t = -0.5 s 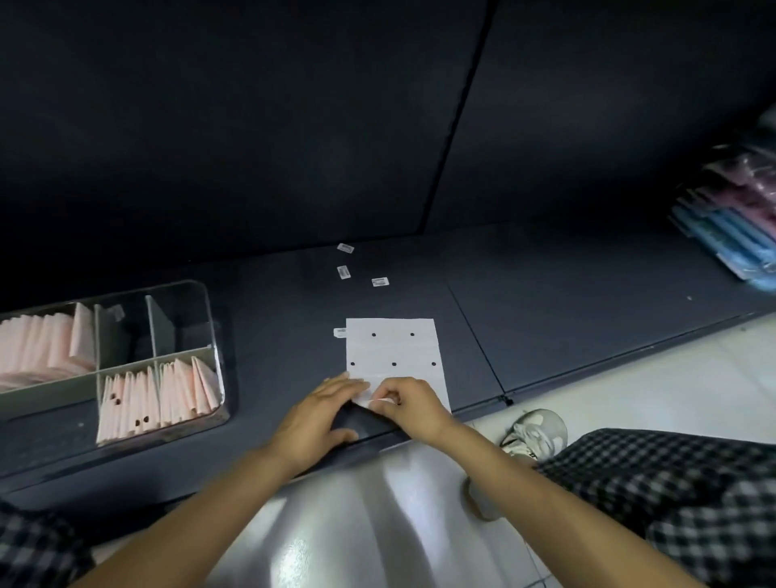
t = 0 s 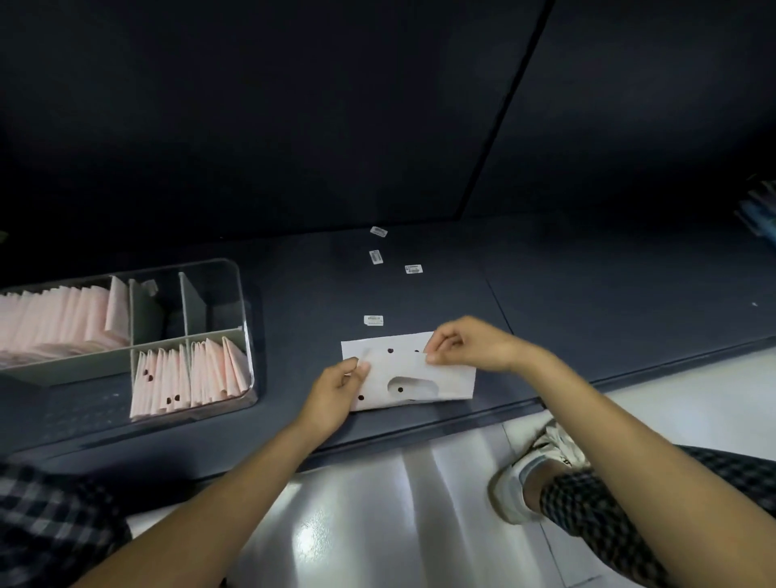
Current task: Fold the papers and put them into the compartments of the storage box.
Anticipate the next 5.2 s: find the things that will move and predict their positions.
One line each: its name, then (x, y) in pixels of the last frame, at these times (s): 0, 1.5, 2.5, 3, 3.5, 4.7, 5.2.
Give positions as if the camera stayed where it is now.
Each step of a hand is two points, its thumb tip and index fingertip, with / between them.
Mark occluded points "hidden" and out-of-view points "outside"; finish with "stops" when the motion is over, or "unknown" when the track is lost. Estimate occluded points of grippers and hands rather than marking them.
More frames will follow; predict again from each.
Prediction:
pale pink paper with dark dots: (409, 369) (384, 366) (390, 364) (392, 347) (385, 347) (383, 365) (385, 367)
left hand: (367, 363)/(354, 388) (395, 448)/(388, 385) (374, 398)/(370, 367) (357, 347)/(344, 321) (405, 391)/(393, 342) (367, 422)/(374, 409) (364, 377)/(363, 380)
right hand: (424, 359)/(425, 357) (394, 363)/(388, 347) (434, 378)/(425, 371) (426, 334)/(440, 346) (421, 328)/(420, 312) (377, 407)/(376, 406) (393, 373)/(407, 384)

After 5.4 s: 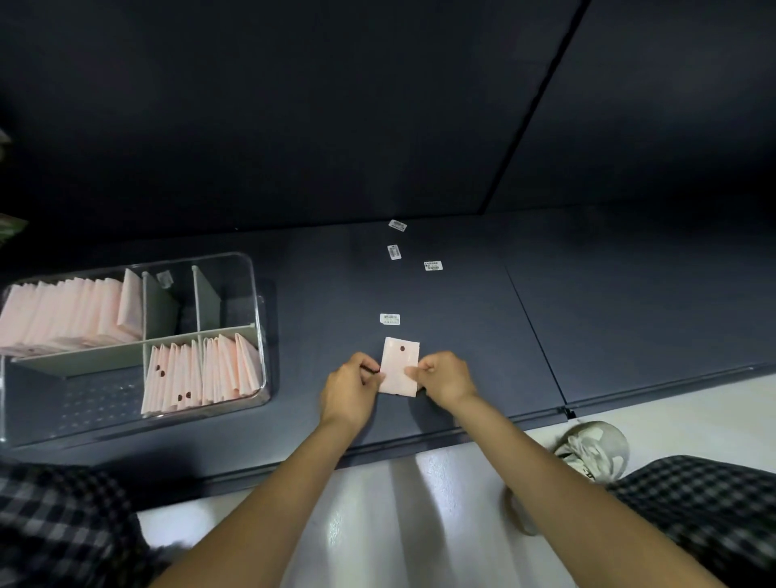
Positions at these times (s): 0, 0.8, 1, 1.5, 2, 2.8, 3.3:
pale pink paper with dark dots: (399, 366) (398, 378) (398, 367) (392, 394) (332, 366) (241, 350) (246, 364)
left hand: (379, 371)/(375, 370) (425, 444)/(415, 381) (425, 451)/(411, 391) (388, 401)/(376, 381) (278, 340)/(269, 347) (234, 379)/(237, 370) (228, 383)/(237, 369)
right hand: (407, 370)/(419, 386) (390, 358)/(384, 355) (403, 342)/(398, 329) (402, 377)/(412, 376) (334, 374)/(337, 373) (257, 356)/(261, 355) (247, 351)/(266, 346)

